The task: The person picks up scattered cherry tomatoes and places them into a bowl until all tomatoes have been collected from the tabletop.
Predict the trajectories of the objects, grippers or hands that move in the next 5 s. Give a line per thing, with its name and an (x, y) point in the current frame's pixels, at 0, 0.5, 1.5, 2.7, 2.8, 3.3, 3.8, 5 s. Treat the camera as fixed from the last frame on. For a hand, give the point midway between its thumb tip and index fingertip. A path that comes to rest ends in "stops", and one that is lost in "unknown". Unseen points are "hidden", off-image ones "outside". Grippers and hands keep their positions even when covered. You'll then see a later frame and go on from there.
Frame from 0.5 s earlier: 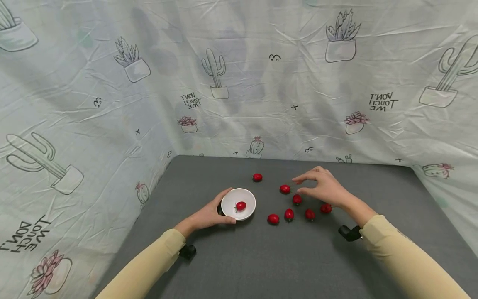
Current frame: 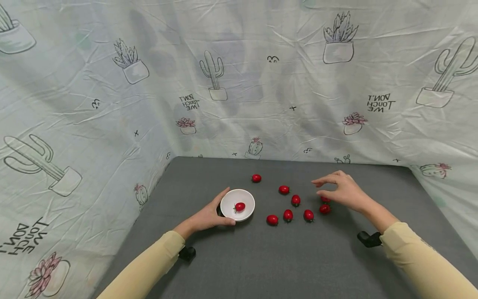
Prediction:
red cherry tomato: (325, 199) (325, 199) (326, 199) (329, 197) (329, 197) (330, 192) (320, 187) (271, 191)
right hand: (314, 189) (325, 191) (326, 199) (330, 198) (329, 198) (331, 193) (320, 187) (270, 193)

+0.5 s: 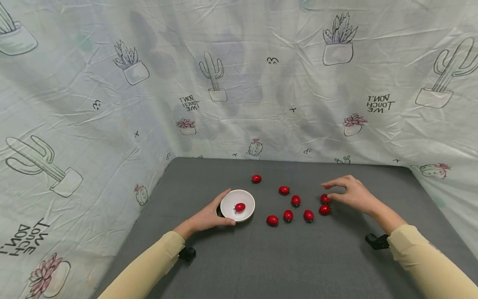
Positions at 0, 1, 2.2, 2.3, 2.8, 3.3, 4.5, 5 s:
red cherry tomato: (326, 199) (325, 199) (329, 198) (329, 197) (330, 192) (320, 187) (270, 192) (260, 194)
right hand: (325, 192) (326, 199) (330, 199) (329, 199) (330, 193) (320, 187) (269, 194) (258, 195)

